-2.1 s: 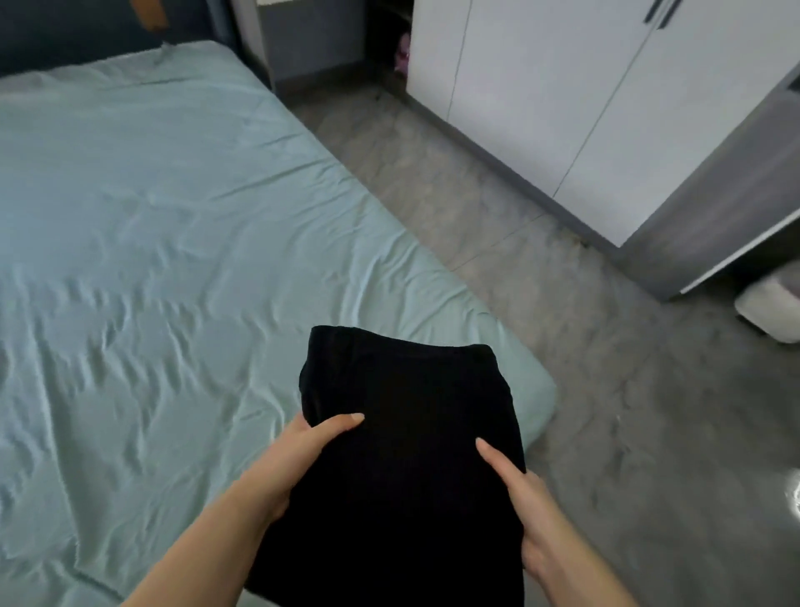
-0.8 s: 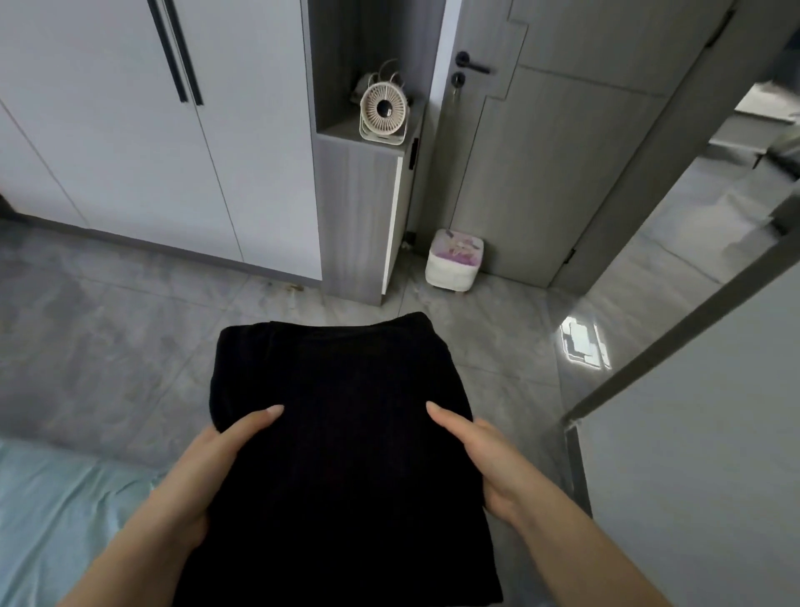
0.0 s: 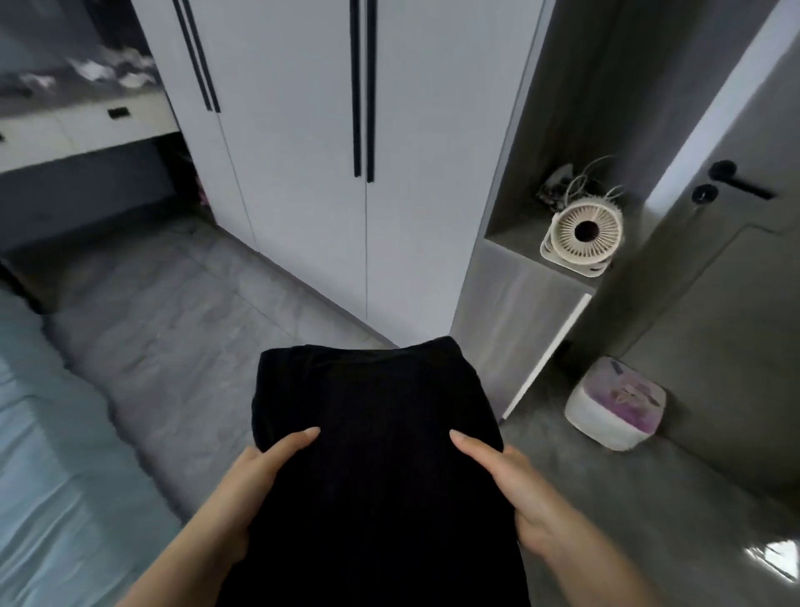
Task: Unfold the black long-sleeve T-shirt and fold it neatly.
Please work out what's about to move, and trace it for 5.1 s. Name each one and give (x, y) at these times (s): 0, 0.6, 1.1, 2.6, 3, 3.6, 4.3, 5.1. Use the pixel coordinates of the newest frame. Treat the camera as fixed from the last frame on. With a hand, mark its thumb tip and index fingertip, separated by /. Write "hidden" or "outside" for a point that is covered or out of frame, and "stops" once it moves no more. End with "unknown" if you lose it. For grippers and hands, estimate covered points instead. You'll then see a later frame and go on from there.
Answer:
folded black clothes: (378, 488) (254, 336) (119, 241) outside outside outside outside outside
left hand: (322, 436)/(324, 439) (191, 319)/(197, 325) (55, 225)/(66, 236) outside outside outside outside outside
right hand: (448, 435)/(441, 438) (283, 283)/(285, 299) (144, 197)/(154, 216) outside outside outside outside outside

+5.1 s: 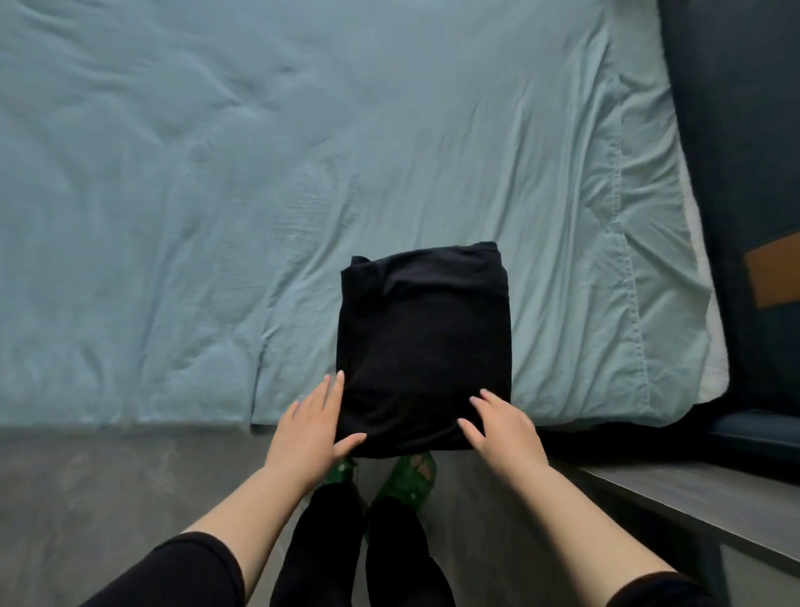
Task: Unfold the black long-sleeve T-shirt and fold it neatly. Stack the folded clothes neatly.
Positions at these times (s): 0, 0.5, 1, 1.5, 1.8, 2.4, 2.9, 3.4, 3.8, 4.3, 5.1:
left hand: (366, 429)/(340, 364) (162, 549)/(170, 561) outside outside outside outside unknown
right hand: (459, 418)/(473, 390) (365, 476)/(372, 489) outside outside outside outside outside outside outside outside outside

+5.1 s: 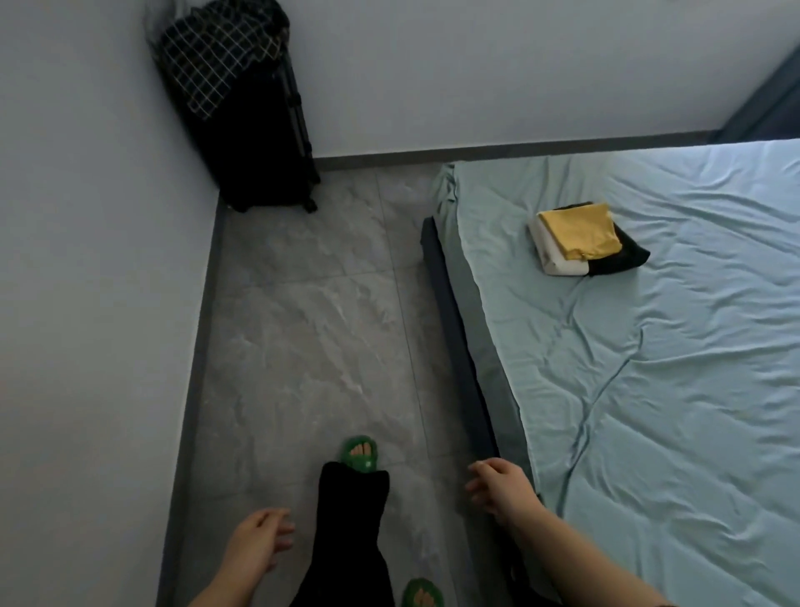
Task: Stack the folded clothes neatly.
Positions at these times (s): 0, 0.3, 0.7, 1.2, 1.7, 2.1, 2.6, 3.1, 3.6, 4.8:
yellow-topped stack of folded clothes: (584, 238) (584, 238) (584, 238) (584, 238) (584, 238) (584, 238) (584, 238) (578, 239) (547, 240) (461, 369)
left hand: (280, 514)/(291, 517) (299, 361)/(308, 368) (357, 259)/(361, 264) (432, 196)/(431, 205) (508, 191)/(508, 195) (587, 201)/(592, 205) (592, 215)/(598, 205) (579, 213)/(555, 220) (550, 227)/(534, 234) (513, 364)/(514, 390)
right hand: (476, 471)/(470, 480) (472, 407)/(464, 411) (496, 356)/(490, 358) (537, 262)/(530, 260) (532, 269)/(525, 265) (585, 234)/(589, 238) (601, 243)/(618, 254) (599, 247)/(583, 279) (562, 247)/(559, 265) (431, 400)/(423, 421)

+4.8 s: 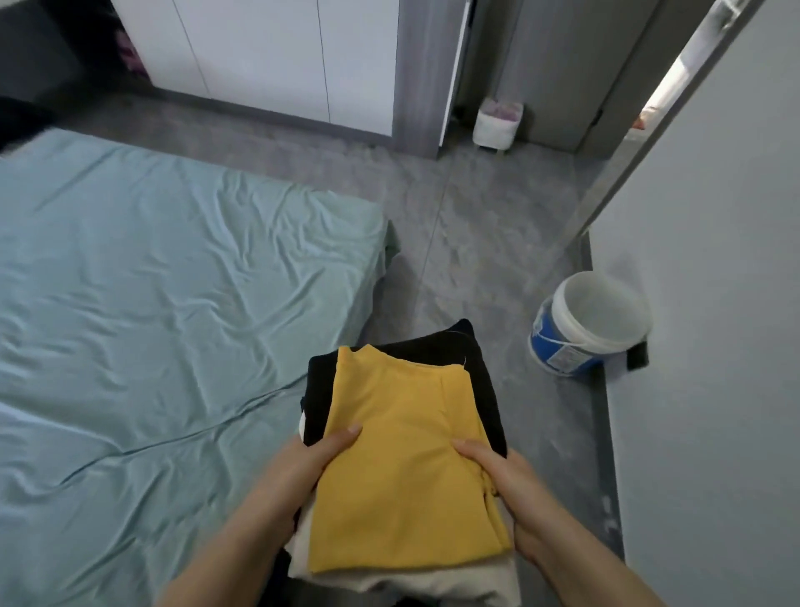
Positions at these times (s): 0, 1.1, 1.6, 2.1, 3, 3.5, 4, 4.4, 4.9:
yellow-topped stack of folded clothes: (404, 461) (482, 129) (488, 73) (431, 24) outside outside outside outside outside
left hand: (365, 427)/(352, 425) (466, 99)/(456, 121) (473, 48)/(462, 74) (412, 7)/(408, 29) outside/(305, 5) outside outside outside outside
right hand: (450, 440)/(455, 433) (509, 115)/(506, 134) (507, 59)/(502, 73) (444, 10)/(441, 25) outside outside outside outside outside

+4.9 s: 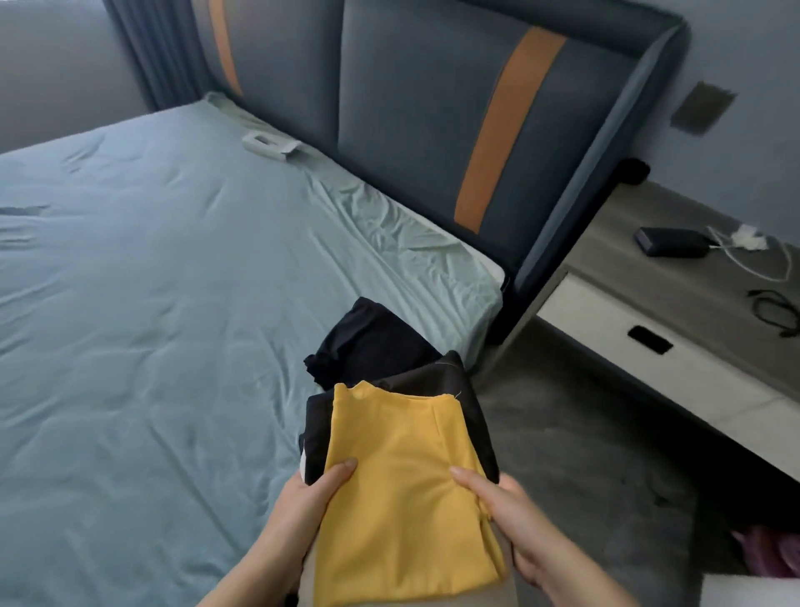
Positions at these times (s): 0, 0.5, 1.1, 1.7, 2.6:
yellow-topped stack of folded clothes: (400, 491) (399, 359) (393, 336) (395, 359) (397, 354)
left hand: (356, 458)/(351, 455) (362, 353)/(354, 365) (370, 341)/(360, 358) (381, 385)/(355, 404) (378, 379)/(342, 365)
right hand: (448, 471)/(459, 474) (420, 331)/(419, 340) (409, 306)/(412, 316) (421, 346)/(420, 325) (421, 329)/(414, 326)

